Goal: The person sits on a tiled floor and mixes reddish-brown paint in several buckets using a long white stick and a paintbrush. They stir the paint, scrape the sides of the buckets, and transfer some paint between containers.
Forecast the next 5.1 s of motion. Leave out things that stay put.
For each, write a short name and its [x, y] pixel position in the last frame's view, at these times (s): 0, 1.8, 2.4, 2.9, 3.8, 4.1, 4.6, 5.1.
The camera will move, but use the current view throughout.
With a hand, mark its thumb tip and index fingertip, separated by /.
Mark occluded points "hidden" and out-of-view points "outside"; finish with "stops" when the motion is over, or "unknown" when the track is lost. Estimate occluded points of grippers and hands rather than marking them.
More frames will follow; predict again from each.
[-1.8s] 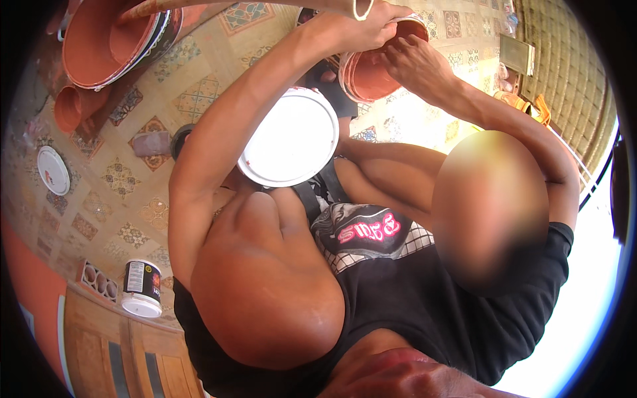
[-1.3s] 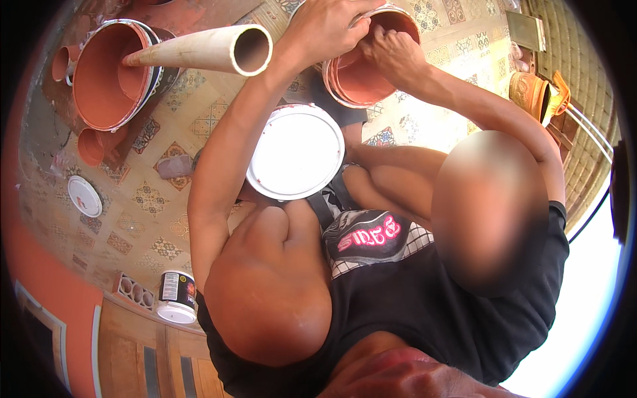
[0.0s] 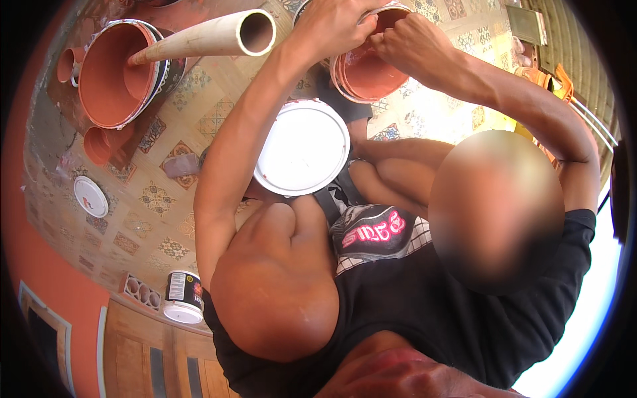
paint-covered flat paintbrush: hidden [416, 64] [395, 46] [401, 38] [381, 44] [400, 53] [409, 40] [411, 54]
small open bucket with reddish-brown paint: [370, 56] [356, 38] [347, 28] stops
left hand: [374, 14]/outside outside outside stops
right hand: [404, 53]/[398, 51] [460, 88]/[443, 75] [438, 71]/[423, 61] [444, 63]/[431, 49] [430, 67]/[411, 55] [446, 85]/[430, 72] [449, 72]/[442, 57] [453, 84]/[441, 72]

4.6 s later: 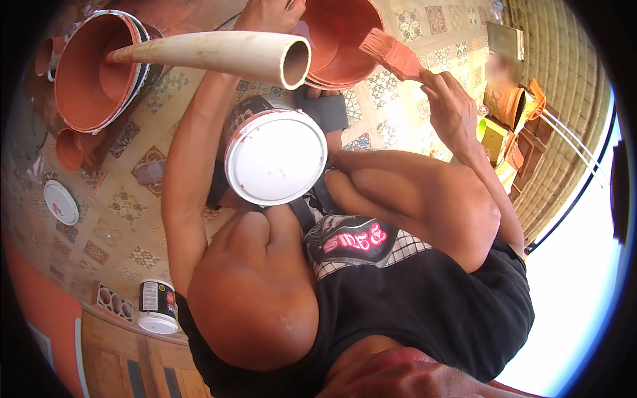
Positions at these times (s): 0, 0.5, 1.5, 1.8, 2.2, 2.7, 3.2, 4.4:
paint-covered flat paintbrush: [393, 56] [393, 69] [398, 77] [382, 66] [410, 52] [385, 75] [376, 58] [351, 32]
left hand: outside outside outside outside outside outside outside [331, 27]/[331, 24]
right hand: [428, 89]/[424, 75] [431, 100]/[420, 88] [425, 85]/[428, 110] [416, 76]/[416, 101] [430, 76]/[427, 75] [423, 107]/[407, 81] [405, 74]/[403, 94] [372, 68]/[372, 75]

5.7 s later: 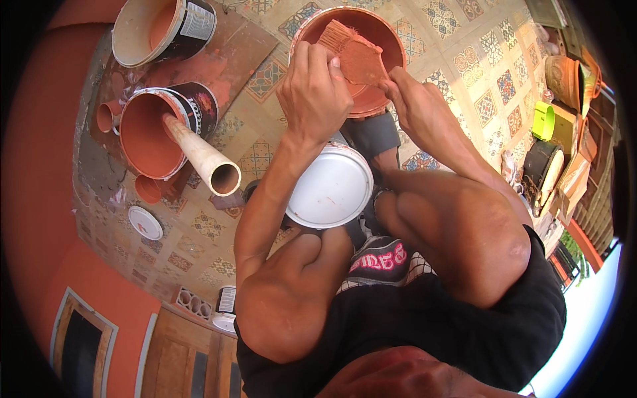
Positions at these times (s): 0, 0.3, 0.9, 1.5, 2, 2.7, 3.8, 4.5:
paint-covered flat paintbrush: [356, 56] [356, 56] [378, 56] [425, 83] [418, 68] [384, 47] hidden [330, 57]
left hand: [334, 65]/[330, 64] [339, 71]/[337, 70] [301, 57]/[302, 51] [303, 44]/[300, 23] [304, 41]/[299, 22] [300, 37]/[296, 24] stops
right hand: [385, 85]/[397, 90] [386, 83]/[392, 90] [409, 77]/[418, 96] [453, 91]/[470, 103] [447, 83]/[460, 90] [418, 55]/[437, 56] [342, 54]/[347, 54] [345, 60]/[347, 57]

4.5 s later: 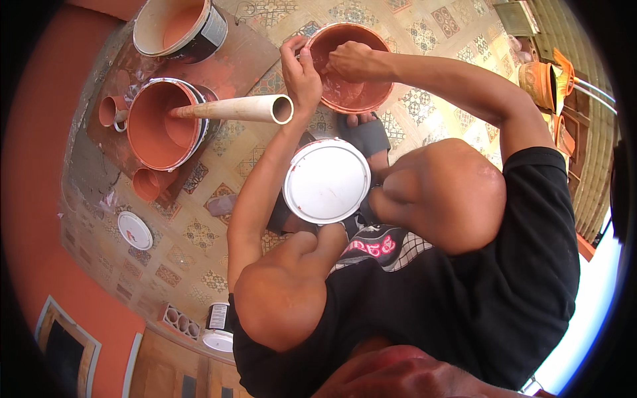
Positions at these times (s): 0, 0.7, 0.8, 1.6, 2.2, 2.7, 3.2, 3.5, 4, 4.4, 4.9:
right hand: [340, 72]/[341, 70] [336, 69]/[336, 67] [337, 70]/[337, 67] [338, 74]/[344, 72] [342, 83]/[345, 80] [341, 75]/[342, 71] [338, 80]/[338, 75] [340, 71]/[352, 73] [346, 70]/[352, 73] [353, 90]/[350, 85] [334, 74]/[346, 80]

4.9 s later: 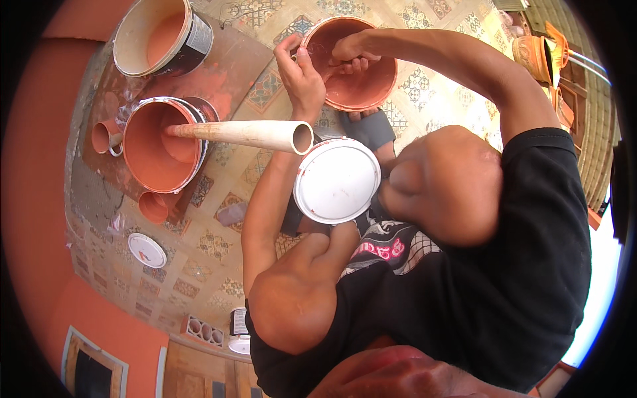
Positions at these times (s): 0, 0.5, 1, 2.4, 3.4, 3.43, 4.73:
paint-covered flat paintbrush: [332, 70] [321, 65] hidden hidden [360, 62] [367, 62] hidden
left hand: [301, 50]/[294, 38] [300, 49]/[294, 38] [302, 49]/[296, 38] [299, 50]/[292, 39] [306, 49]/[307, 37] [306, 48]/[308, 36] [311, 41]/[307, 29]
right hand: [330, 68]/[343, 74] [340, 66]/[341, 62] [347, 66]/[351, 70] [340, 66]/[339, 63] [379, 51]/[381, 50] [385, 53]/[386, 51] [367, 53]/[355, 55]

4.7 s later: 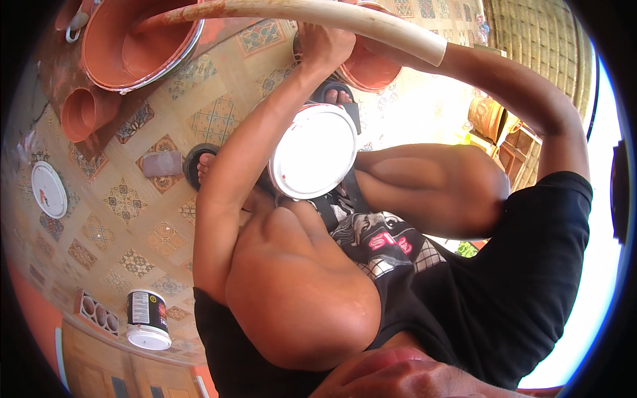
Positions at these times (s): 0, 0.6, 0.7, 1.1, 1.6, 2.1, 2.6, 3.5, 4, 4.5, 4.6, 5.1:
paint-covered flat paintbrush: hidden [429, 64] [427, 68] [411, 73] [415, 80] [398, 70] [409, 81] [396, 75] [405, 86] [417, 96] [428, 78] [421, 91]
right hand: [374, 50]/[360, 47] [437, 64]/[416, 57] [443, 76]/[423, 65] [444, 101]/[428, 86] [445, 105]/[435, 93] [428, 90]/[416, 79] [441, 107]/[429, 94] [423, 88]/[426, 103] [437, 106]/[433, 112] [444, 107]/[445, 124] [447, 100]/[446, 115] [439, 111]/[447, 114]

